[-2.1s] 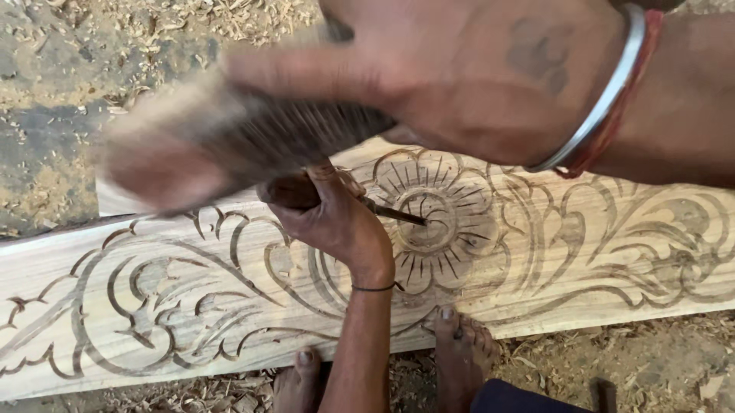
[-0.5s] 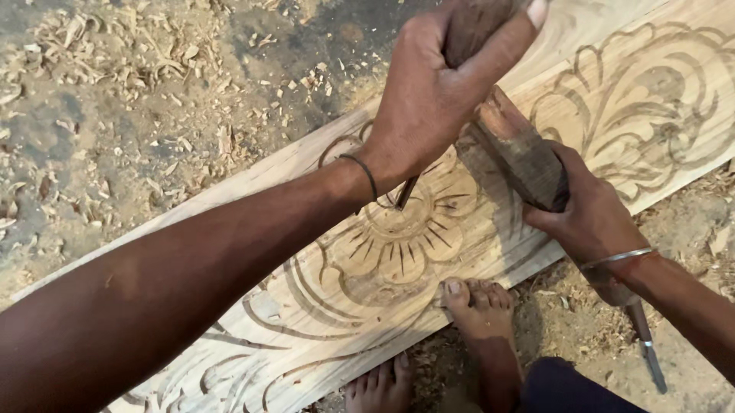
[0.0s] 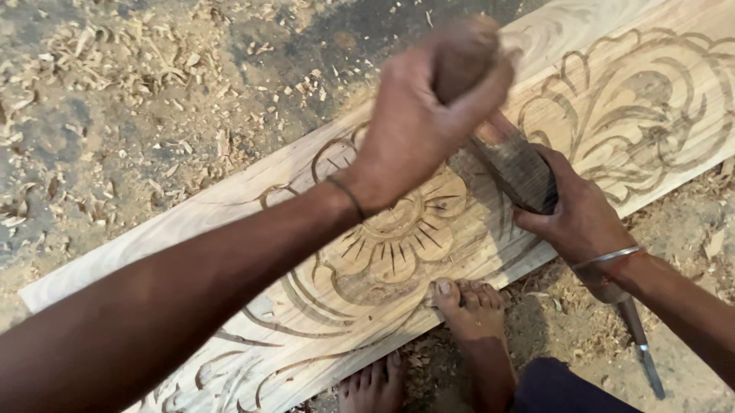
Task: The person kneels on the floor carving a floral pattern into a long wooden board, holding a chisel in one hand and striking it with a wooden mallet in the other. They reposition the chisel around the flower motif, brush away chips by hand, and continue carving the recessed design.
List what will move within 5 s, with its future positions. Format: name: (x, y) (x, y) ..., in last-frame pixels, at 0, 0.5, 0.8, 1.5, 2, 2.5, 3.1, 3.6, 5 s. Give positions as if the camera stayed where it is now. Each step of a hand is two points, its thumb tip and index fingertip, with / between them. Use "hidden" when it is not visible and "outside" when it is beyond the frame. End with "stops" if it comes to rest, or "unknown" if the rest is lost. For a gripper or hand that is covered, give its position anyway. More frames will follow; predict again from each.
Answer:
wooden-handled carving chisel: (442, 109) (452, 96) (441, 99) (468, 107) (509, 151) (520, 164) (492, 219) (470, 220) (368, 121)
dark wooden block mallet: (534, 186) (680, 9) (675, 7) (671, 57) (669, 88) hidden hidden (665, 155) (543, 235)
left hand: (510, 56)/(467, 81) (505, 56)/(490, 53) (494, 46)/(477, 57) (530, 72)/(512, 65) (573, 155)/(570, 128) (579, 181)/(557, 170) (547, 261)/(527, 244) (529, 269)/(502, 244) (395, 52)/(374, 94)
right hand: (523, 222)/(539, 155) (448, 298)/(449, 267) (452, 302)/(452, 276) (455, 303)/(453, 287) (455, 303)/(452, 294) (450, 305)/(450, 295) (445, 295)/(445, 284) (446, 287)/(451, 277) (529, 270)/(548, 201)

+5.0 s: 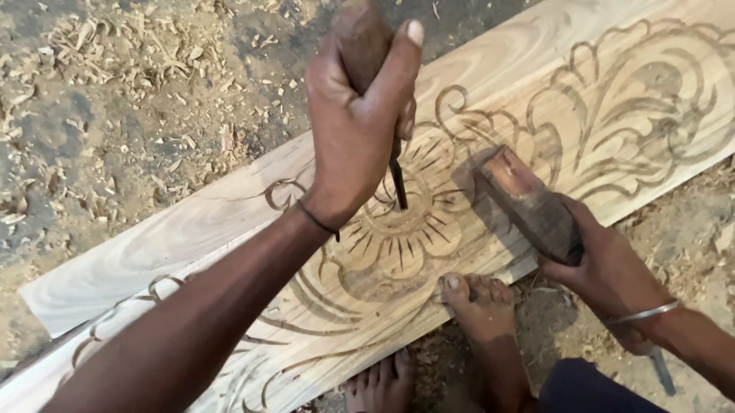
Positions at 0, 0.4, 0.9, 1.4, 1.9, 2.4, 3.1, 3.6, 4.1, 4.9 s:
wooden-handled carving chisel: (379, 109) (345, 118) (338, 122) (332, 135) (334, 131) (333, 132) (326, 132) (323, 177) (350, 163) (346, 128)
dark wooden block mallet: (551, 229) (551, 229) (553, 231) (551, 228) (552, 229) (553, 229) (554, 231) (555, 222) (433, 37) outside
left hand: (408, 37)/(385, 81) (353, 41)/(334, 94) (343, 47)/(334, 92) (335, 60)/(326, 93) (338, 62)/(326, 105) (338, 64)/(329, 103) (320, 65)/(316, 97) (332, 127)/(313, 132) (366, 107)/(349, 115) (351, 59)/(337, 66)
right hand: (537, 264)/(556, 195) (537, 265)/(557, 196) (536, 263)/(555, 196) (534, 263)/(556, 195) (537, 265)/(556, 196) (533, 264)/(554, 196) (501, 264)/(515, 205) (459, 282)/(460, 270) (452, 278)/(458, 273) (457, 275)/(462, 274)

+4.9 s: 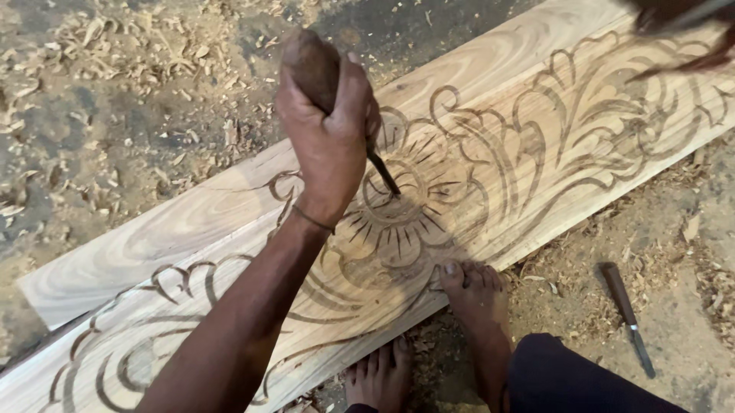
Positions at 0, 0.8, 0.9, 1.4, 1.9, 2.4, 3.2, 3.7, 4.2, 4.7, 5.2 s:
wooden-handled carving chisel: (348, 120) (376, 98) (385, 96) (436, 100) (473, 135) (466, 140) (366, 116) (317, 142) (297, 193) (308, 226) (309, 228)
dark wooden block mallet: (678, 11) hidden hidden hidden (639, 70) (636, 84) (640, 69) (609, 65) (582, 56) (202, 221) (277, 181)
left hand: (354, 57)/(341, 63) (398, 35)/(382, 50) (411, 37)/(400, 46) (479, 56)/(472, 48) (529, 123)/(523, 105) (518, 142)/(502, 137) (381, 44)/(375, 75) (311, 89)/(317, 108) (274, 162)/(270, 161) (306, 203)/(304, 214) (298, 204)/(295, 211)
right hand: (448, 272)/(453, 271) (448, 274)/(453, 267) (450, 278)/(456, 267) (445, 275)/(453, 266) (469, 255)/(473, 247) (485, 249)/(489, 241) (443, 279)/(448, 269) (440, 281)/(445, 270) (442, 281)/(448, 271) (443, 277)/(449, 265) (444, 272)/(448, 260)

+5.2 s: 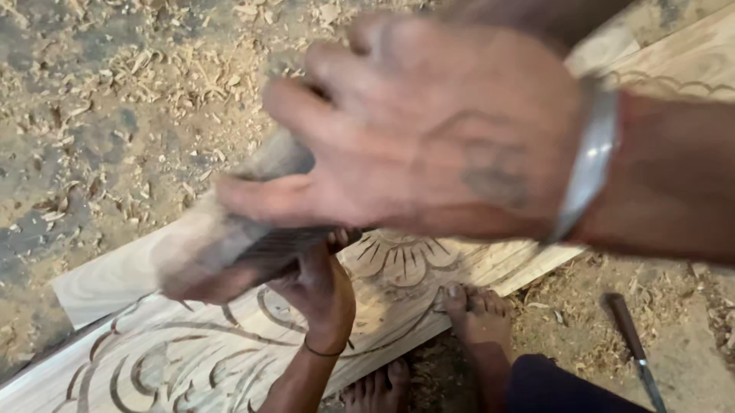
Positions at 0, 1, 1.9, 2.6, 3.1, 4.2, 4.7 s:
wooden-handled carving chisel: (322, 247) (341, 185) (376, 140) (433, 134) (455, 143) (423, 149) (380, 157)
dark wooden block mallet: (293, 201) (354, 87) (439, 40) (529, 49) (597, 57) (524, 61) (582, 79)
left hand: (313, 224)/(310, 230) (338, 140)/(341, 162) (394, 92)/(377, 123) (472, 97)/(459, 117) (501, 123)/(486, 119) (459, 111)/(432, 132) (411, 114)/(394, 134)
right hand: (451, 297)/(455, 284) (455, 300)/(459, 290) (453, 294)/(460, 292) (454, 311)/(454, 300) (453, 311)/(455, 304) (449, 307)/(457, 295) (451, 316)/(453, 308)

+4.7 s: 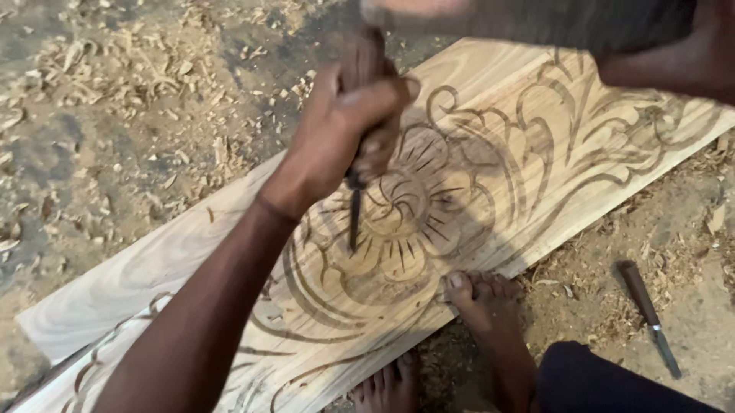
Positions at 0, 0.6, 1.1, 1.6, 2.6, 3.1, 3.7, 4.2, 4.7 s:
wooden-handled carving chisel: (359, 138) (319, 49) (332, 139) (330, 164) (338, 57) (295, 133) (455, 176) (517, 187) (533, 177)
dark wooden block mallet: (586, 21) (550, 220) (539, 229) (540, 230) (537, 222) (566, 209) (578, 176) stops
left hand: (390, 82)/(373, 109) outside (357, 82)/(344, 111) (361, 113)/(355, 138) outside (293, 39)/(286, 67) (449, 56)/(468, 110) (385, 234)/(382, 185) (413, 300)/(445, 271)
right hand: (455, 293)/(456, 285) (445, 291)/(451, 283) (442, 289)/(442, 272) (442, 290)/(442, 272) (520, 251)/(540, 190) (533, 220)/(568, 180) (478, 243)/(458, 237) (527, 218)/(511, 222) (538, 204)/(530, 216)

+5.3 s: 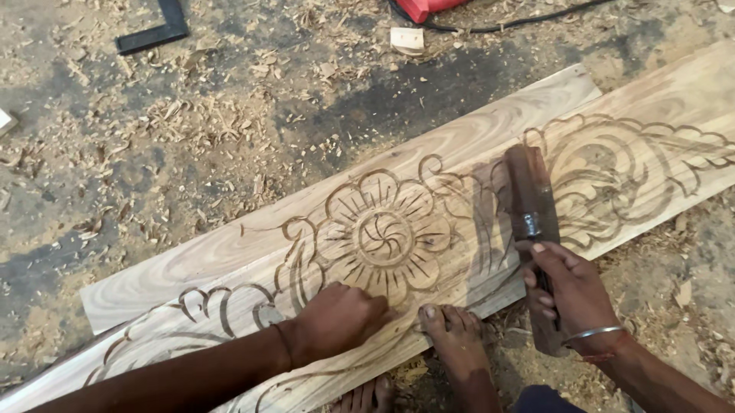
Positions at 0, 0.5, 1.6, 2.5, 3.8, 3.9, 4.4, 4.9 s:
wooden-handled carving chisel: (532, 229) (517, 228) (299, 229) hidden (427, 166) (439, 163) (429, 136) (408, 135)
dark wooden block mallet: (542, 241) (542, 241) (542, 241) (572, 194) (560, 194) (562, 192) (627, 24) hidden
left hand: (381, 326)/(374, 305) (348, 315)/(340, 257) (281, 196)/(299, 191) unknown
right hand: (538, 250)/(516, 247) (525, 252)/(506, 249) (498, 306)/(493, 294) (556, 216)/(576, 163) (546, 217)/(564, 177) (551, 217)/(564, 183) (492, 328)/(494, 321) (498, 329)/(505, 325)

